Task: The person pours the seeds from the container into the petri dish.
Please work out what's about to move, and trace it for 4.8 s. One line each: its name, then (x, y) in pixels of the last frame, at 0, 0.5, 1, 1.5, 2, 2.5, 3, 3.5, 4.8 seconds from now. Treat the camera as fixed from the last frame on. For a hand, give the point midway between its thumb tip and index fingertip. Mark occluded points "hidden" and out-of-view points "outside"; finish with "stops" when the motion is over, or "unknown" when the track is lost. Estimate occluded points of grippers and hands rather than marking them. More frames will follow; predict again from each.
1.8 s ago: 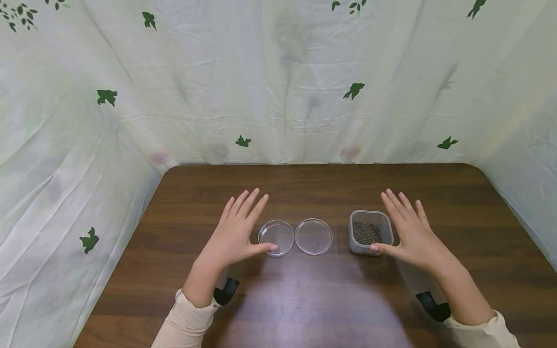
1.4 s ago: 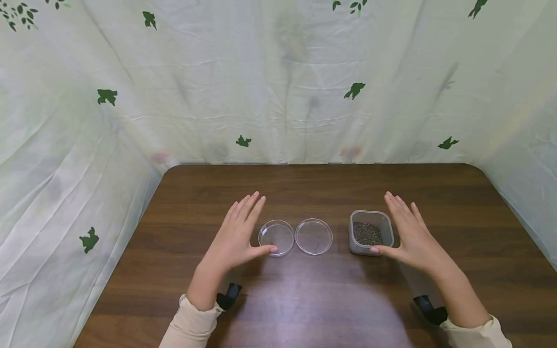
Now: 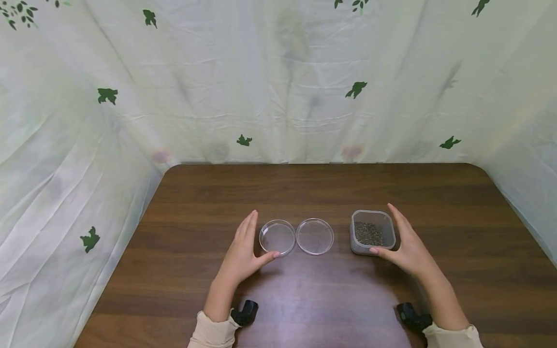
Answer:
square clear plastic seed container: (372, 232) (372, 232) (372, 232) (372, 232) (373, 231) (372, 231) (375, 231) (374, 229) (365, 214)
right hand: (371, 226) (370, 228) (371, 229) (372, 229) (372, 229) (372, 230) (374, 228) (374, 227) (364, 215)

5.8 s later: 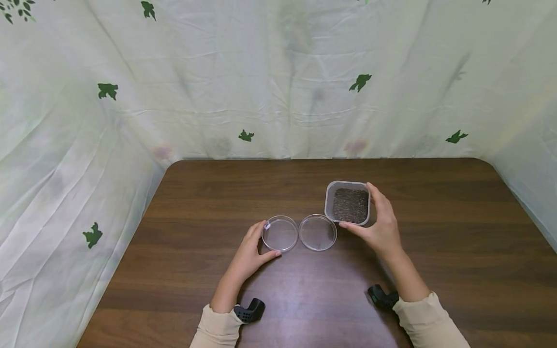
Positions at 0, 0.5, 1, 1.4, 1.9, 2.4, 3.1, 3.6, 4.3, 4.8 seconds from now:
square clear plastic seed container: (348, 203) (338, 202) (328, 203) (321, 205) (312, 206) (305, 208) (298, 209) stops
right hand: (347, 205) (336, 204) (324, 205) (316, 206) (307, 209) (299, 211) (292, 213) (289, 213) (286, 216) (284, 216)

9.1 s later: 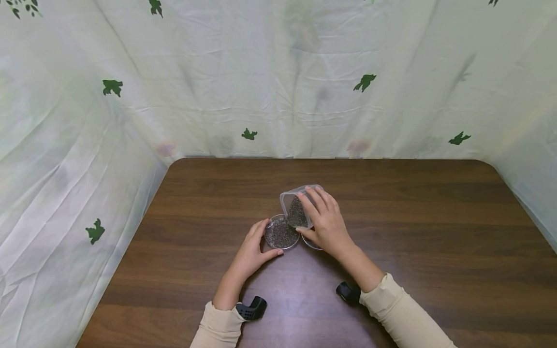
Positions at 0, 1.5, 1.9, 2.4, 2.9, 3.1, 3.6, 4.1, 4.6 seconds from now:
square clear plastic seed container: (300, 207) (314, 202) (320, 200) (328, 198) (342, 198) (348, 199) (363, 201) (376, 204) (386, 205)
right hand: (290, 212) (310, 203) (317, 200) (327, 199) (340, 198) (347, 199) (362, 201) (374, 203) (385, 205)

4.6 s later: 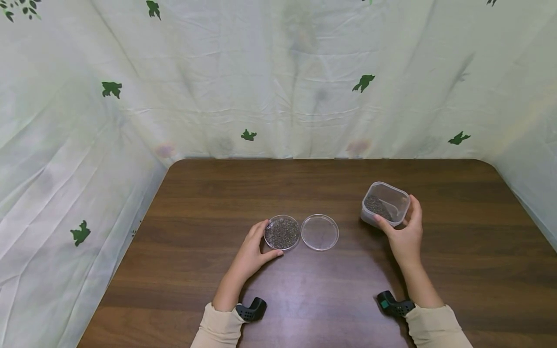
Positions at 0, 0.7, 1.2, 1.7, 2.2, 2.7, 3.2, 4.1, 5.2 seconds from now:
right hand: (384, 205) (391, 209) (391, 209) (399, 207) (404, 206) (392, 208) (369, 213) (335, 225) (320, 233)

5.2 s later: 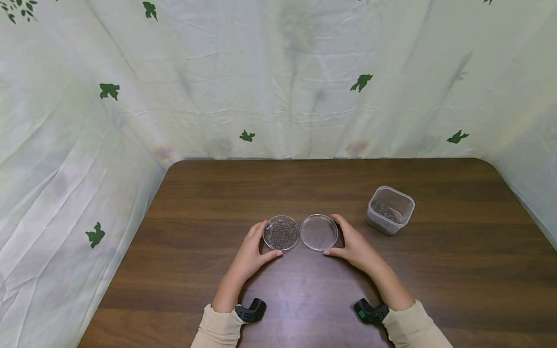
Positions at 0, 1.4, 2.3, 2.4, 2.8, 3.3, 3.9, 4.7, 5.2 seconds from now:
clear round petri dish lid: (319, 232) (319, 233) (316, 231) (315, 231) (314, 230) (310, 230) (307, 230) (305, 228) (300, 227)
right hand: (319, 233) (318, 233) (315, 229) (314, 229) (311, 227) (304, 226) (299, 224) (295, 224) (291, 223)

